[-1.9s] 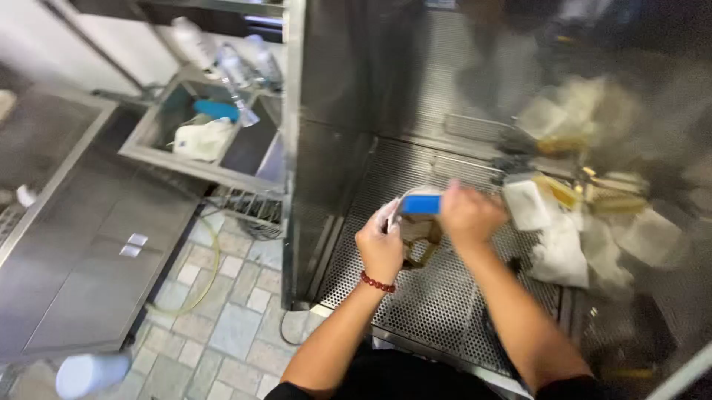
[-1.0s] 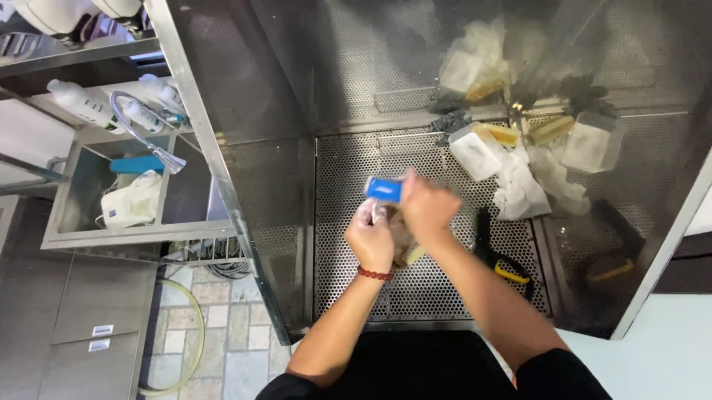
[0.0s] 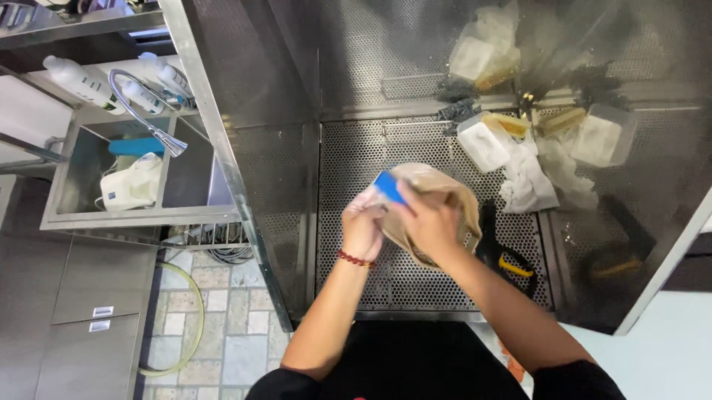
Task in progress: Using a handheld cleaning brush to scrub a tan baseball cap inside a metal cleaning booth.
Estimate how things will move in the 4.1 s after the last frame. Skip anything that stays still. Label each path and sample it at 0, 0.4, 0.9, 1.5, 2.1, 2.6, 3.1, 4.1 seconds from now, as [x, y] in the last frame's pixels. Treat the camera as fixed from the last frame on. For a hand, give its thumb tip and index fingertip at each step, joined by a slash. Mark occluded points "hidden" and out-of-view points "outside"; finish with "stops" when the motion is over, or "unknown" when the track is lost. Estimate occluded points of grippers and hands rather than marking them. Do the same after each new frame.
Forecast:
tan baseball cap: [432, 200] [421, 197] [408, 201] [411, 221] [428, 231] [430, 239] [419, 240] [430, 241]
blue cleaning brush: [393, 190] [386, 210] [395, 232] [418, 176] [439, 178] [424, 193] [401, 211] [434, 190]
left hand: [385, 213]/[387, 189] [369, 211]/[382, 179] [374, 194]/[379, 184] [380, 204]/[380, 189] [385, 217]/[387, 204] [385, 220]/[388, 210] [381, 220]/[383, 209] [390, 227]/[393, 216]
right hand: [394, 208]/[401, 185] [388, 226]/[393, 198] [401, 245]/[395, 223] [415, 191]/[427, 167] [443, 180]/[456, 168] [419, 194]/[450, 186] [393, 213]/[433, 201] [424, 190]/[465, 184]

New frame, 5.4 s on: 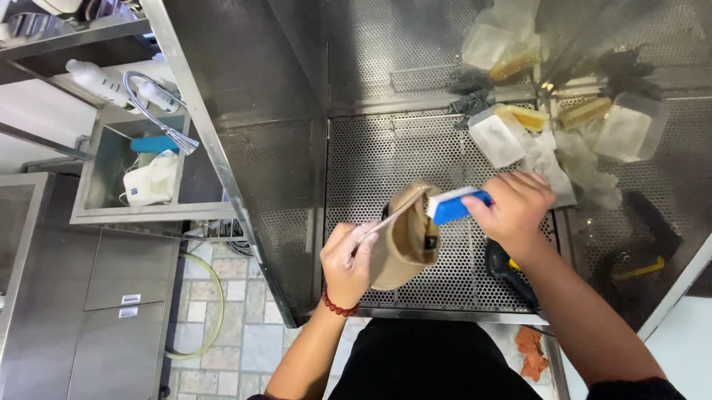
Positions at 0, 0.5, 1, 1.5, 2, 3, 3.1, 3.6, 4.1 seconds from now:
tan baseball cap: [403, 238] [415, 262] [412, 255] [417, 245] [393, 207] [393, 248] [396, 244] [397, 212] [400, 210]
blue cleaning brush: [458, 206] [398, 227] [401, 223] [413, 220] [398, 243] [422, 199] [418, 194] [455, 170] [416, 170]
left hand: [371, 234]/[372, 219] [386, 235]/[384, 212] [375, 230]/[384, 211] [377, 214]/[378, 206] [354, 201]/[356, 196] [375, 213]/[376, 206] [379, 207]/[381, 202] [367, 214]/[376, 203] [377, 230]/[370, 190]
right hand: [461, 193]/[493, 197] [396, 217]/[440, 207] [405, 213]/[431, 205] [414, 206]/[443, 211] [401, 238]/[420, 246] [404, 213]/[411, 193] [403, 209]/[413, 193] [442, 185]/[455, 187] [434, 185]/[439, 180]

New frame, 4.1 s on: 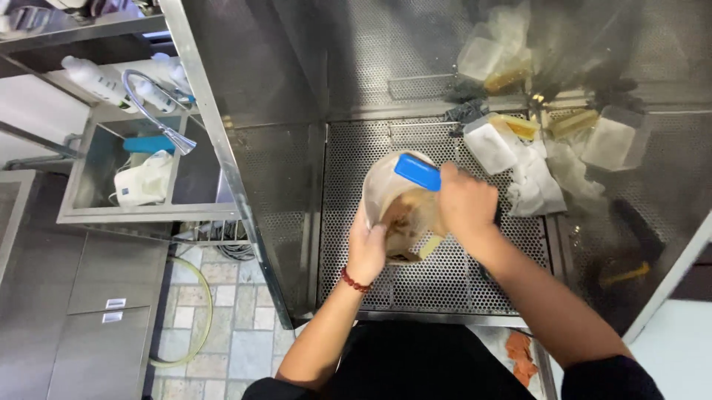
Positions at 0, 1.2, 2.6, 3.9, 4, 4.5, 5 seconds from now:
tan baseball cap: [405, 211] [384, 212] [420, 251] [400, 221] [391, 221] [407, 214] [407, 226]
blue cleaning brush: [421, 173] [438, 214] [427, 198] [420, 190] [440, 198] [445, 187] [434, 202]
left hand: [382, 229]/[377, 190] [354, 221]/[344, 201] [397, 232]/[398, 220] [382, 219]/[382, 217] [366, 216]/[363, 216] [370, 213]/[359, 214] [375, 215]/[361, 199]
right hand: [437, 188]/[442, 184] [447, 221]/[458, 223] [437, 165]/[456, 182] [448, 172]/[444, 197] [463, 187]/[458, 209] [470, 182]/[457, 203] [455, 195]/[457, 210]

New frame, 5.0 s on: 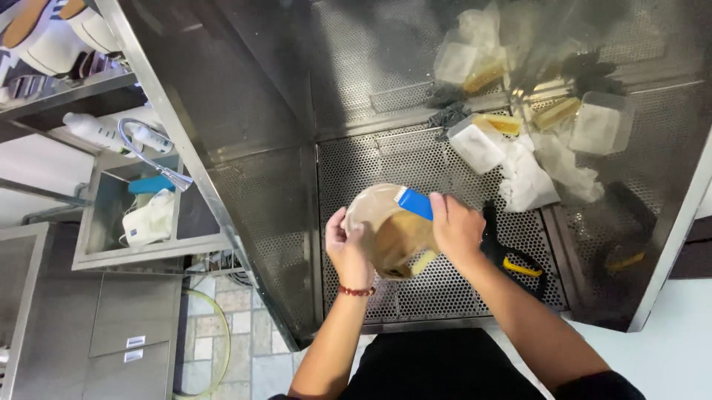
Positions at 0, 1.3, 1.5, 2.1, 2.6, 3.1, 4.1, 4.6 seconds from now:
tan baseball cap: [392, 231] [397, 192] [385, 194] [382, 199] [383, 203] [392, 212] [385, 251] [375, 216]
blue cleaning brush: [416, 204] [401, 222] [416, 207] [416, 208] [427, 208] [469, 209] [472, 132] [466, 155]
left hand: [358, 224]/[344, 210] [366, 223]/[374, 210] [362, 221]/[371, 208] [358, 226]/[363, 215] [369, 228]/[367, 218] [369, 242]/[367, 227] [362, 279]/[355, 272] [341, 229]/[341, 218]
right hand: [435, 195]/[441, 209] [407, 225]/[423, 228] [427, 205]/[445, 218] [427, 204]/[447, 225] [434, 204]/[459, 217] [478, 214]/[483, 223] [480, 138]/[483, 134] [475, 167]/[478, 161]

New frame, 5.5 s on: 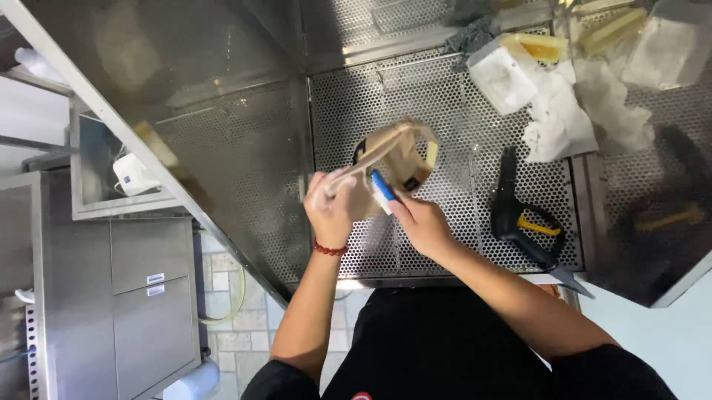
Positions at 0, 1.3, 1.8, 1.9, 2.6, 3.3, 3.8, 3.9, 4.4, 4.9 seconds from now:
tan baseball cap: [392, 164] [397, 170] [377, 163] [388, 143] [364, 156] [357, 146] [359, 156] [352, 151] [354, 145] [365, 152]
blue cleaning brush: [383, 191] [386, 167] [369, 199] [371, 149] [357, 200] [356, 159] [351, 172] [354, 169] [357, 158] [352, 169]
left hand: [353, 179]/[349, 168] [343, 173]/[361, 154] [311, 170]/[337, 141] [323, 171]/[347, 145] [308, 173]/[333, 146] [307, 183]/[329, 149] [294, 182]/[321, 147] [295, 182]/[319, 145] [302, 177]/[323, 144] [310, 188]/[332, 154]
right hand: [391, 198]/[388, 178] [392, 197]/[396, 166] [376, 218]/[377, 185] [376, 184]/[380, 154] [368, 211]/[369, 180] [362, 186]/[369, 159] [363, 206]/[364, 175] [368, 192]/[374, 162] stops

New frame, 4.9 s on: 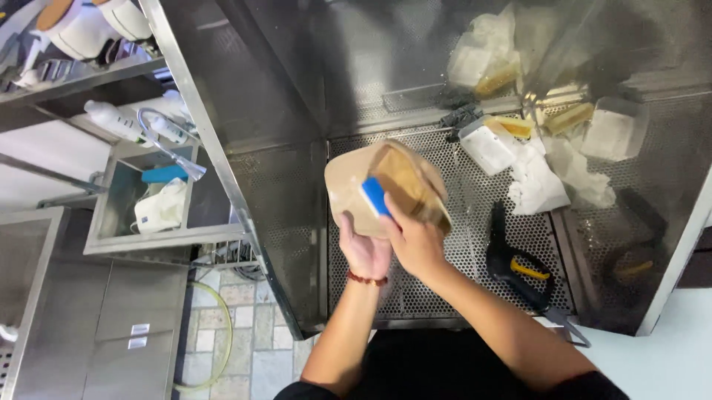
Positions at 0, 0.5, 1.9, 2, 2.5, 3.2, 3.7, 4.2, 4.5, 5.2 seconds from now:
tan baseball cap: [386, 187] [377, 188] [385, 194] [388, 186] [405, 201] [396, 185] [396, 189] [386, 192] [388, 239] [375, 248]
blue cleaning brush: [376, 199] [380, 217] [386, 228] [384, 199] [384, 233] [394, 204] [397, 199] [515, 177] [499, 145] [508, 135]
left hand: [338, 213]/[358, 188] [326, 205]/[348, 181] [331, 202]/[360, 181] [340, 207]/[368, 188] [349, 205]/[378, 190] [342, 209]/[368, 183] [351, 207]/[371, 183] [339, 206]/[363, 187] [349, 247]/[362, 234] [340, 253]/[351, 244]
right hand: [386, 215]/[392, 191] [393, 245]/[390, 216] [393, 248]/[393, 220] [392, 230]/[395, 201] [392, 249]/[396, 222] [404, 226]/[412, 199] [401, 222]/[406, 198] [509, 186]/[514, 184] [495, 155]/[508, 152] [507, 149]/[518, 152]

